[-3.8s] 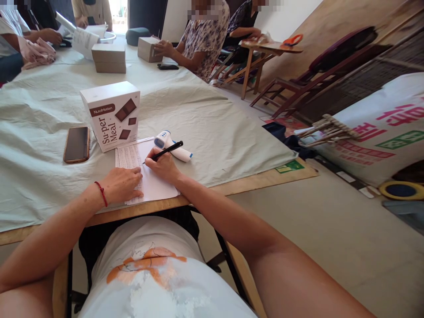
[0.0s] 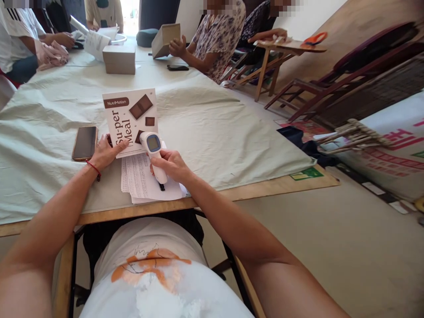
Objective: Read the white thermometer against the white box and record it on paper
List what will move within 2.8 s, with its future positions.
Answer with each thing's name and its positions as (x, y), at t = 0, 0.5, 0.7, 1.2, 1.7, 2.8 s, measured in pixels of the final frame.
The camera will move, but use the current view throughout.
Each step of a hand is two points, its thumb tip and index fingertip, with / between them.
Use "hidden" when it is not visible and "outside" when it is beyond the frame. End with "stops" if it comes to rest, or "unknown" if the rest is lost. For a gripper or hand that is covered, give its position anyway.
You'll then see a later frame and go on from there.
white Super Meal box: (131, 122) (132, 122) (132, 123) (131, 123) (132, 124) (118, 105)
white and blue infrared thermometer: (154, 155) (154, 156) (154, 157) (165, 148) (173, 140) (182, 149)
left hand: (130, 142)/(122, 138) (131, 143)/(121, 136) (132, 143)/(124, 137) (132, 144)/(124, 137) (130, 146)/(120, 136) (124, 136)/(109, 124)
right hand: (148, 160)/(151, 161) (147, 160)/(150, 164) (146, 160)/(150, 163) (156, 156)/(162, 156) (164, 143)/(164, 143) (161, 162)/(147, 163)

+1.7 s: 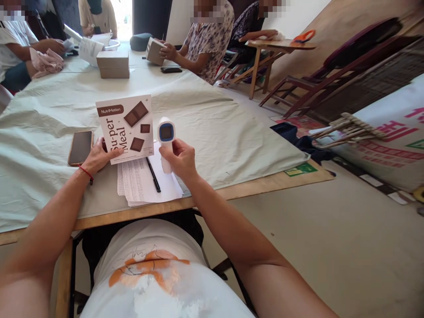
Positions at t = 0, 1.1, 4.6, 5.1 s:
white Super Meal box: (126, 129) (112, 111) (121, 113) (121, 113)
white and blue infrared thermometer: (166, 143) (176, 152) stops
black pen: (153, 174) (153, 174) (166, 148) (165, 148)
left hand: (125, 151)/(115, 141) (119, 141)/(104, 129) unknown
right hand: (157, 146)/(158, 146) (157, 165)/(143, 166) (141, 143)/(152, 157) (140, 144)/(151, 157)

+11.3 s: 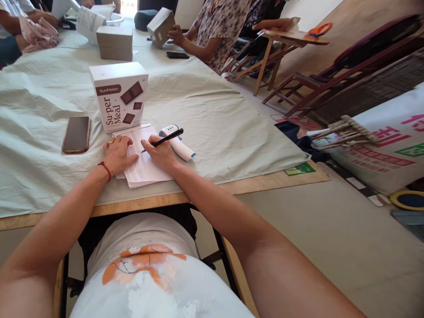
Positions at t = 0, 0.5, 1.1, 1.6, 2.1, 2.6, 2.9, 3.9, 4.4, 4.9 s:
black pen: (163, 140) (170, 138) (167, 139) (167, 139) (167, 146) (159, 148) (153, 152) (156, 161) hidden hidden
left hand: (134, 156)/(132, 147) (133, 157)/(131, 146) (127, 132)/(124, 149) (116, 127)/(124, 148) (127, 142)/(125, 144) (130, 147)/(126, 142) (138, 168)/(132, 148) (147, 174)/(148, 166) (122, 126)/(96, 103) (117, 124)/(101, 102)
right hand: (141, 140)/(151, 150) (145, 134)/(153, 146) (142, 132)/(149, 146) (142, 134)/(149, 147) (140, 137)/(144, 143) (141, 141)/(139, 138) (143, 142)/(136, 140) (143, 144)/(140, 145) (137, 151)/(140, 151) (130, 160)/(139, 151)

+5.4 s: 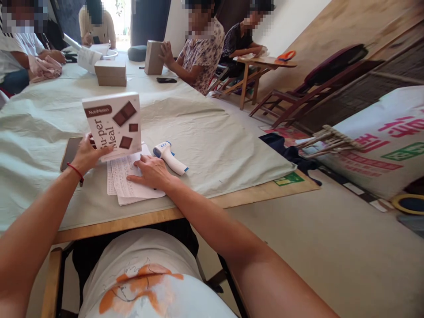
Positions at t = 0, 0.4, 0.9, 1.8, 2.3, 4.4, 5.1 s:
white and blue infrared thermometer: (170, 159) (170, 159) (166, 155) (142, 155) (141, 156) (174, 155) (174, 155)
black pen: hidden (143, 177) (143, 177) (143, 177) (143, 177) hidden (110, 168)
right hand: (127, 177)/(135, 168) (132, 170)/(132, 166) (158, 159)/(167, 149) (132, 154)/(138, 163) (130, 155)/(137, 163) (147, 143)/(142, 153) (127, 166)/(122, 166)

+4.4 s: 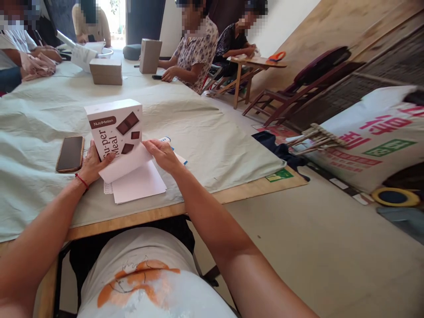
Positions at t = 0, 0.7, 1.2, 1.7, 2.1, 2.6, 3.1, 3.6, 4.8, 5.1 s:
black pen: hidden (107, 167) (124, 178) (140, 171) (160, 158) (148, 158) (154, 157) (150, 160) stops
right hand: (143, 142)/(139, 152) (124, 165)/(119, 165) (137, 172)/(131, 172) (140, 171)/(135, 170) (144, 157)/(140, 158) (135, 166)/(134, 163) (138, 162)/(140, 165) (136, 165)/(139, 167) stops

